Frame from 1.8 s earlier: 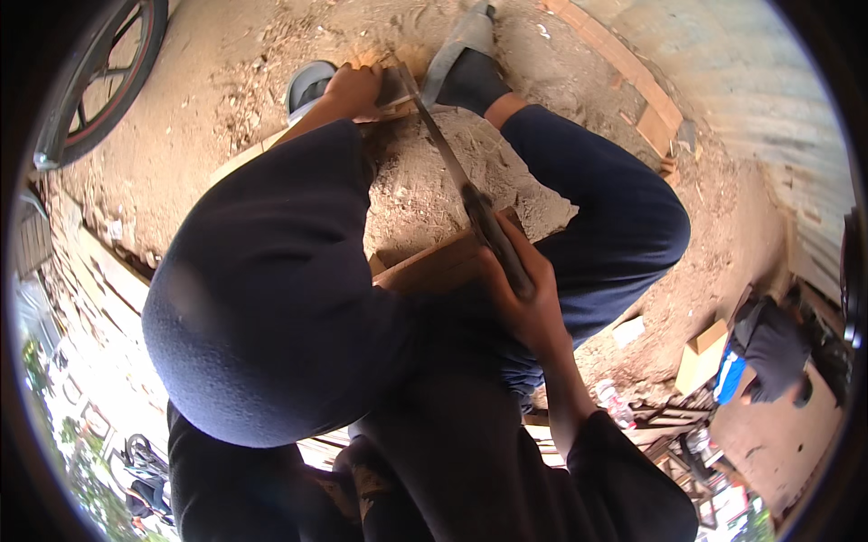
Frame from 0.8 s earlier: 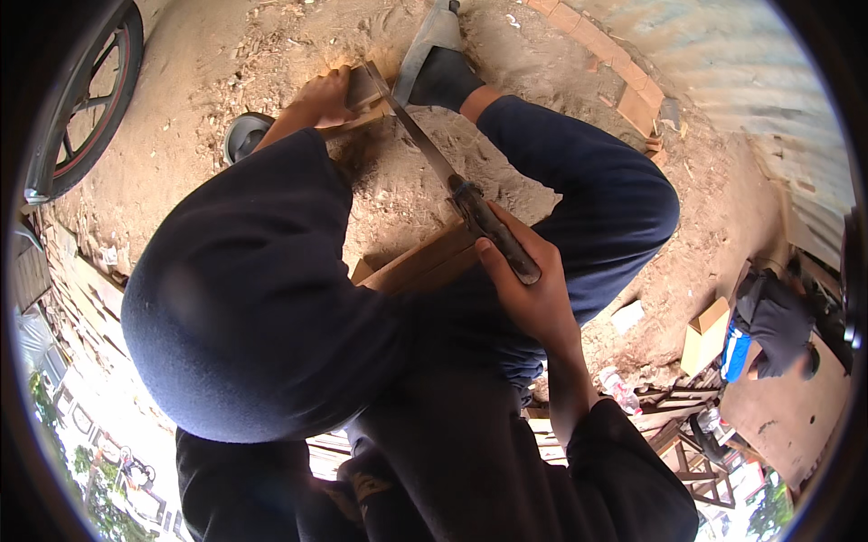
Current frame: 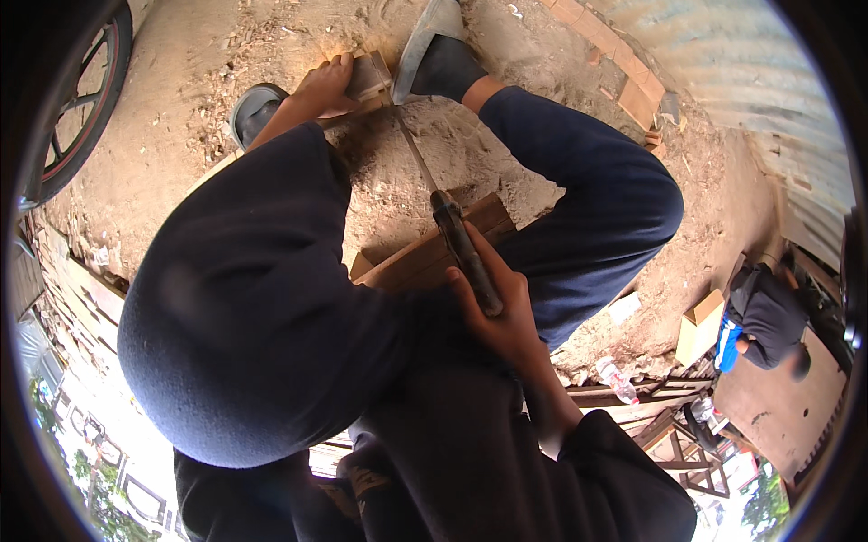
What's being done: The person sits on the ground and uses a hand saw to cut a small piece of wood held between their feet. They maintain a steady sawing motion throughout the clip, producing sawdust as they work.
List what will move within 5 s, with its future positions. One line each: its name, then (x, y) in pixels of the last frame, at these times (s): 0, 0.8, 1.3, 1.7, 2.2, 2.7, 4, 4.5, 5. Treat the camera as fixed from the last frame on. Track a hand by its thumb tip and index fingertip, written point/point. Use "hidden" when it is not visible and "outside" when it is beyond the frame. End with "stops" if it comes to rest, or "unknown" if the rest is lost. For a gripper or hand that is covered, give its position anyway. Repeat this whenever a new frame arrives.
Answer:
hand saw with black handle: (439, 199) (434, 197) (454, 236) (429, 230) (422, 214) (425, 192) (426, 204) (436, 222) (446, 233)
left hand: (351, 105)/(346, 64) (342, 105)/(346, 67) (328, 110)/(333, 71) (335, 106)/(337, 68) (335, 106)/(338, 67) (338, 105)/(340, 66) (337, 107)/(341, 67) (339, 106)/(344, 68) (335, 111)/(330, 72)
right hand: (453, 274)/(467, 223) (448, 270)/(462, 217) (467, 308)/(479, 261) (443, 328)/(458, 259) (433, 300)/(446, 224) (432, 270)/(442, 215) (454, 294)/(456, 230) (456, 303)/(461, 238) (461, 309)/(472, 243)

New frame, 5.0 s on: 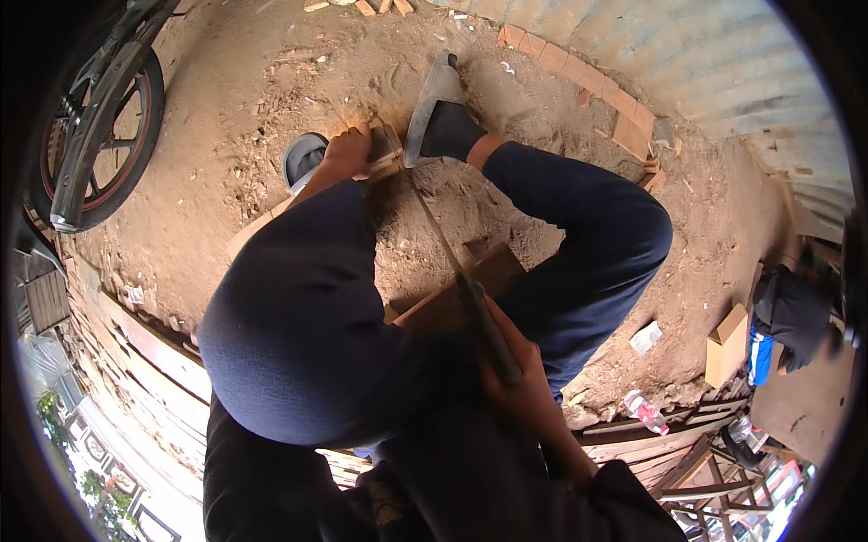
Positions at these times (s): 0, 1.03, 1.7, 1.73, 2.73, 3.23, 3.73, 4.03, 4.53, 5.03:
hand saw with black handle: (462, 278) (478, 288) (485, 288) (482, 283) (476, 287) (447, 235) (474, 288) (467, 272) (463, 265) (461, 261)
left hand: (366, 174)/(359, 138) (388, 169)/(374, 131) (386, 172)/(369, 134) (385, 172)/(369, 134) (386, 169)/(365, 131) (386, 168)/(367, 131) (385, 169)/(369, 131) (382, 168)/(373, 134) (383, 164)/(377, 129) (374, 165)/(366, 130)
right hand: (479, 345)/(485, 285) (487, 355)/(489, 299) (493, 356)/(497, 296) (487, 348)/(490, 289) (487, 357)/(491, 301) (471, 327)/(473, 270) (483, 345)/(489, 289) (481, 336)/(483, 281) stops

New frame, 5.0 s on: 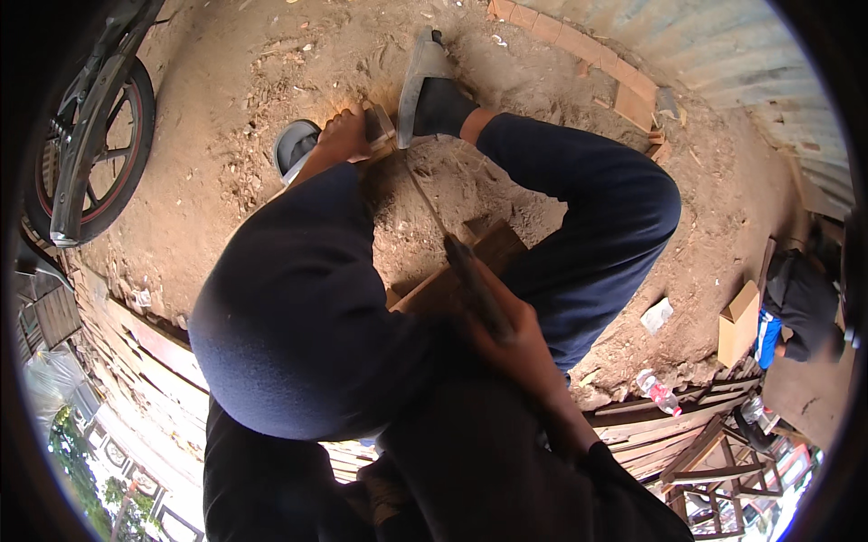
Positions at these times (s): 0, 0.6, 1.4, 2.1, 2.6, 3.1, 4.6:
hand saw with black handle: (450, 241) (433, 218) (443, 228) (448, 249) (459, 257) (452, 228) (444, 254)
left hand: (360, 150)/(349, 115) (362, 149)/(356, 115) (359, 148)/(350, 116) (359, 150)/(352, 117) (353, 148)/(344, 116) (372, 152)/(365, 113) (381, 148)/(356, 119)
right hand: (475, 324)/(474, 264) (450, 284)/(458, 233) (463, 293)/(470, 245) (467, 311)/(474, 265) (473, 321)/(483, 272) (462, 294)/(472, 249) (460, 310)/(470, 259)

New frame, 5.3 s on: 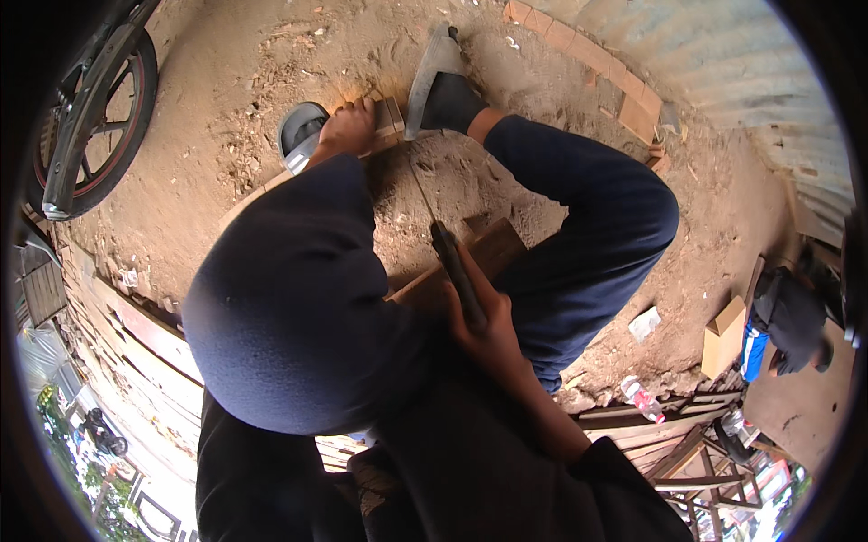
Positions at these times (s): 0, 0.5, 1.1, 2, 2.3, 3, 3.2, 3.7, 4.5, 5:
hand saw with black handle: (437, 228) (414, 152) (422, 198) (412, 138) (421, 161) (425, 194) (423, 197) (436, 214) (421, 188) (417, 170)
left hand: (375, 135)/(362, 108) (395, 138)/(369, 106) (384, 138)/(355, 109) (392, 138)/(363, 102) (383, 141)/(357, 105) (379, 136)/(357, 105) stops
right hand: (438, 275)/(448, 225) (426, 209)/(433, 171) (422, 230)/(432, 193) (411, 187)/(419, 152) (416, 214)/(428, 177) (426, 239)/(437, 202) (425, 236)/(432, 198) (438, 258)/(448, 218) (425, 238)/(433, 199) (426, 225)/(434, 188)

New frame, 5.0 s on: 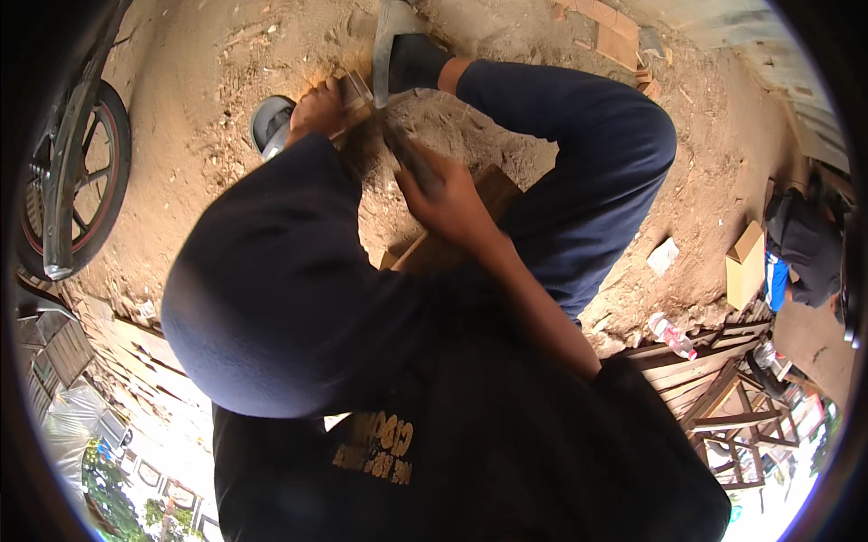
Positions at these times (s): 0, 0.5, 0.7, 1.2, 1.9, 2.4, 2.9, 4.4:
hand saw with black handle: (388, 131) (449, 230) (417, 172) (450, 223) (435, 202) (446, 214) (430, 175) (447, 209)
right hand: (407, 185)/(409, 147) (455, 284)/(465, 228) (440, 257)/(446, 202) (465, 281)/(472, 228) (450, 264)/(457, 212) (461, 279)/(468, 227) (443, 253)/(447, 205) (460, 278)/(466, 224)

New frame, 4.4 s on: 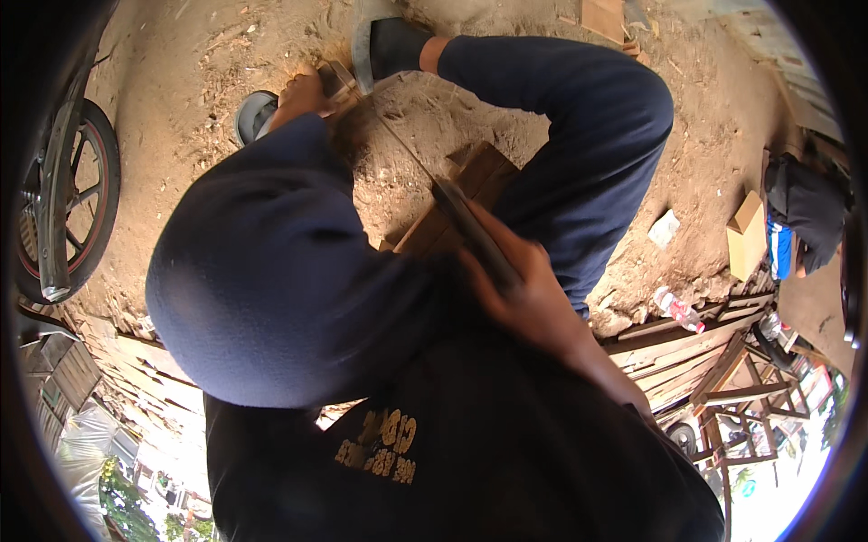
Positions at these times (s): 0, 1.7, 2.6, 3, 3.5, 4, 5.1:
hand saw with black handle: (439, 187) (411, 169) (456, 216) (429, 183) (458, 207) (433, 172) (409, 157)
left hand: (334, 108)/(307, 76) (331, 108)/(304, 83) (326, 108)/(313, 83) (332, 102)/(308, 73) (345, 96)/(306, 72) (347, 96)/(307, 70) (339, 101)/(308, 72)
right hand: (458, 257)/(461, 201) (442, 256)/(448, 198) (475, 279)/(479, 225) (457, 259)/(465, 203) (481, 274)/(481, 218) (472, 249)/(471, 196) (442, 231)/(441, 179)

